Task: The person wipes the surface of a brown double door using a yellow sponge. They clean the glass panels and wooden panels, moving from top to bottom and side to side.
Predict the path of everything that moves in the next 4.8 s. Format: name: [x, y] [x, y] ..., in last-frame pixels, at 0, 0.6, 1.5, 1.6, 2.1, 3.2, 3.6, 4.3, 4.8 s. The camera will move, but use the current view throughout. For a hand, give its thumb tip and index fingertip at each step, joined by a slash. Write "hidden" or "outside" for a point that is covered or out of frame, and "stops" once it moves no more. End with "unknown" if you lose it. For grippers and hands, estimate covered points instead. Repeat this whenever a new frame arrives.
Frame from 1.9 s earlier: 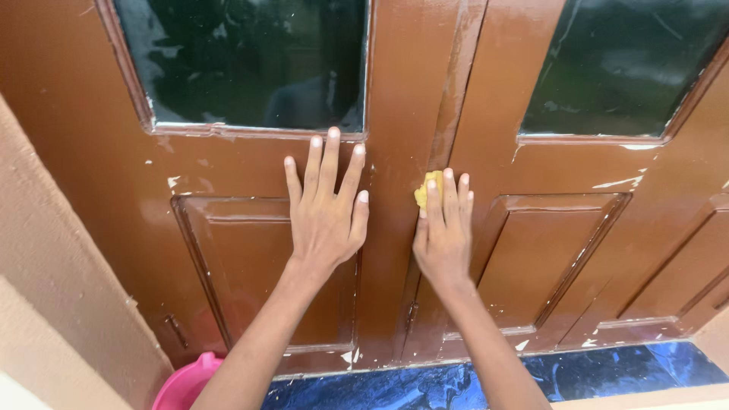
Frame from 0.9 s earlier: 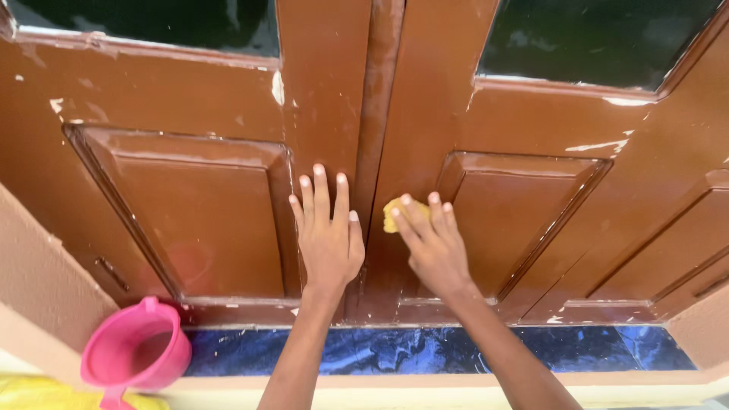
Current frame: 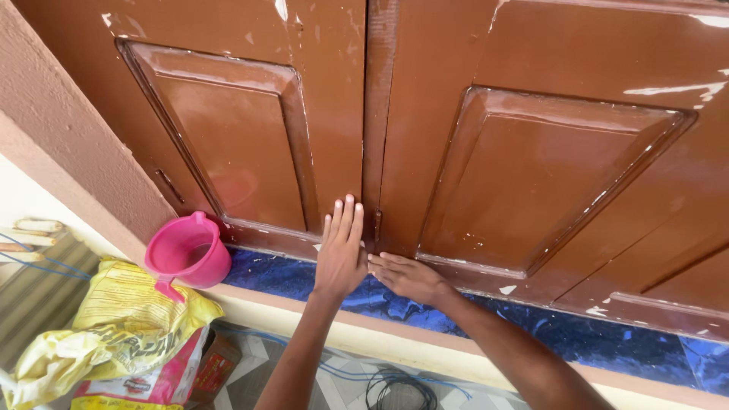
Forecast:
yellow sponge: hidden hidden [555, 300] [583, 292] [496, 101] outside outside hidden hidden
left hand: [357, 246]/[355, 205] [423, 260]/[424, 218] [394, 232]/[397, 197] [392, 222]/[388, 186] [383, 139]/[368, 83] outside outside unknown
right hand: [392, 282]/[372, 268] [459, 294]/[436, 279] [571, 311]/[548, 292] [606, 311]/[580, 289] [502, 138]/[504, 105] outside outside unknown

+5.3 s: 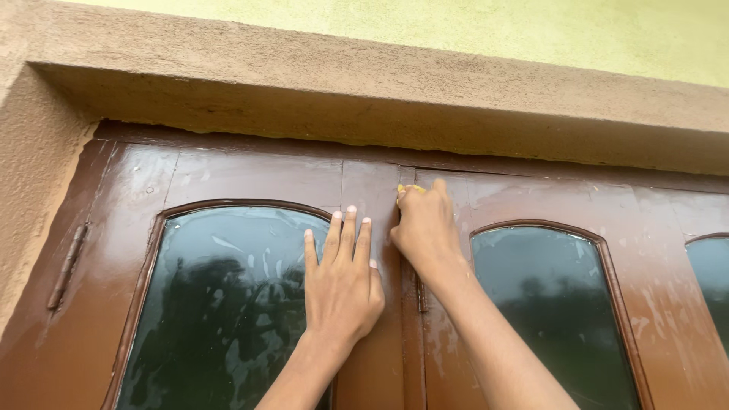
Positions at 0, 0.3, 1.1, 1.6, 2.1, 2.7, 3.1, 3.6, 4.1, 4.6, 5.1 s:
yellow sponge: [408, 190] [418, 235] [423, 317] [428, 394] outside outside outside outside outside outside outside
left hand: [368, 264]/[362, 219] [368, 270]/[360, 228] [373, 348]/[356, 298] [375, 405]/[357, 351] outside/[358, 397] outside outside outside outside outside outside
right hand: [406, 224]/[403, 201] [418, 275]/[407, 238] [413, 357]/[409, 312] outside/[416, 394] outside outside outside outside outside outside outside

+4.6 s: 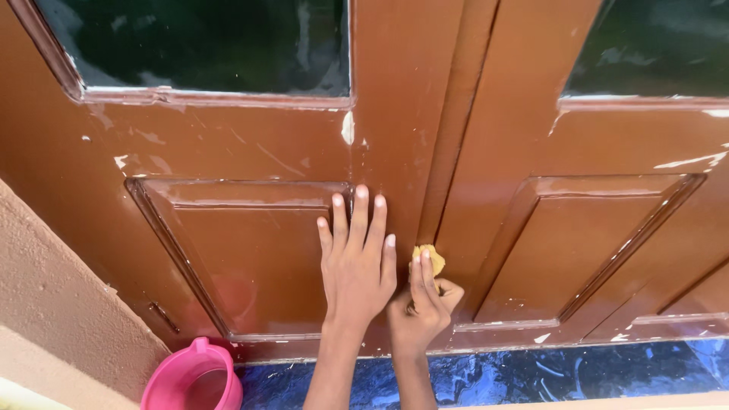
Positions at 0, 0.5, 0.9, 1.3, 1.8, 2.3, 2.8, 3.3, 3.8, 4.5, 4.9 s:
yellow sponge: [428, 260] [417, 299] [413, 311] [409, 322] [409, 345] [417, 343] [504, 303] [583, 281] [653, 249] [681, 189] [661, 222]
left hand: [389, 239]/[377, 199] [376, 280]/[371, 250] [374, 310]/[373, 284] [376, 322]/[372, 295] [381, 339]/[379, 309] [391, 328]/[389, 300] [435, 281]/[419, 254] [508, 261]/[470, 238] [538, 238]/[512, 206] [528, 220]/[513, 190] [518, 226]/[514, 194]
right hand: [415, 290]/[416, 256] [404, 321]/[405, 296] [394, 327]/[405, 308] [386, 339]/[402, 319] [389, 362]/[395, 340] [421, 356]/[425, 338] [507, 312]/[526, 295] [568, 291]/[588, 274] [631, 246]/[667, 229] [672, 200]/[703, 181] [640, 234]/[673, 217]

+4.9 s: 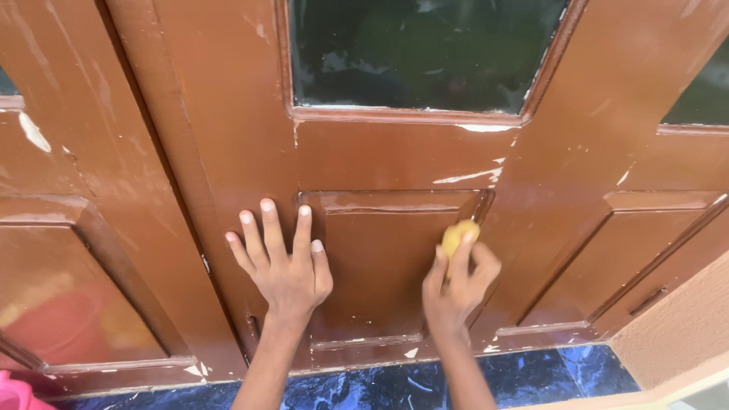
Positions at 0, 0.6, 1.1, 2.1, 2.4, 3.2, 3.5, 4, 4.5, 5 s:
yellow sponge: [460, 238] [487, 186] [467, 246] [400, 348] [338, 349] [298, 286] [285, 168] [343, 147] [369, 160] [355, 205]
left hand: [313, 240]/[304, 207] [311, 238]/[301, 216] [318, 282]/[308, 247] [310, 311]/[303, 280] [280, 299]/[279, 274] [219, 233]/[222, 182] [203, 193]/[195, 131] [234, 177]/[206, 130] [255, 169]/[221, 119] [268, 177]/[267, 129]
right hand: [445, 249]/[468, 233] [480, 194]/[493, 173] [458, 264]/[466, 242] [391, 352]/[415, 336] [320, 348]/[329, 341] [311, 268]/[327, 262] [292, 205]/[263, 181] [343, 178]/[335, 152] [368, 191]/[363, 174] [364, 236]/[361, 217]

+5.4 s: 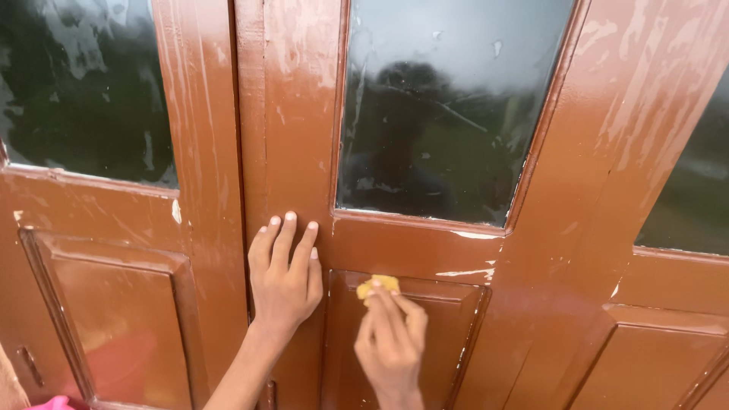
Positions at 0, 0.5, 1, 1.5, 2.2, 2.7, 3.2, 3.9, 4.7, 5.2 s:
yellow sponge: [378, 287] [462, 192] [491, 81] [459, 7] outside outside [358, 91] outside [356, 151] [435, 205]
left hand: [307, 252]/[308, 227] [330, 157]/[327, 103] [313, 95]/[329, 48] [324, 65]/outside outside outside outside outside [328, 65]/[325, 6] [315, 121]/[314, 67]
right hand: [395, 303]/[394, 287] [458, 209]/[450, 181] [459, 94]/[484, 47] [446, 38]/outside outside [372, 40]/outside [389, 83]/[372, 29] [460, 21]/outside [373, 187]/[345, 143] [470, 224]/[427, 211]

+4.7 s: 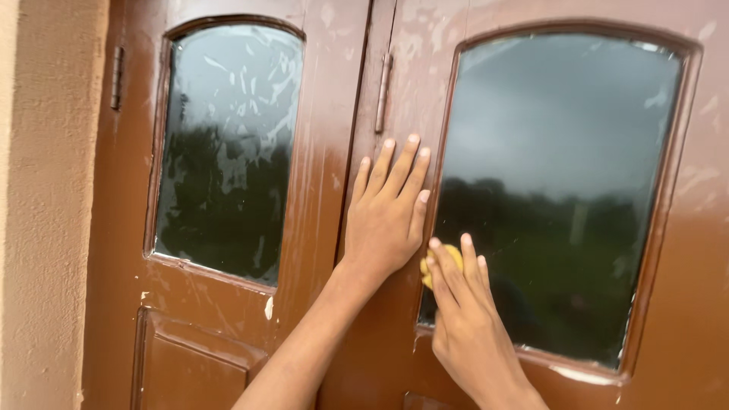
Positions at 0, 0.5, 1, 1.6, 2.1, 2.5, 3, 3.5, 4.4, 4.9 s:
yellow sponge: [441, 265] [522, 329] [604, 232] outside outside outside outside outside outside outside
left hand: [423, 192]/[425, 150] [406, 236]/[410, 193] [480, 252]/[482, 208] outside outside outside outside outside outside outside
right hand: [456, 303]/[431, 258] [565, 356]/[514, 335] [611, 270]/[624, 220] outside outside outside outside outside outside outside

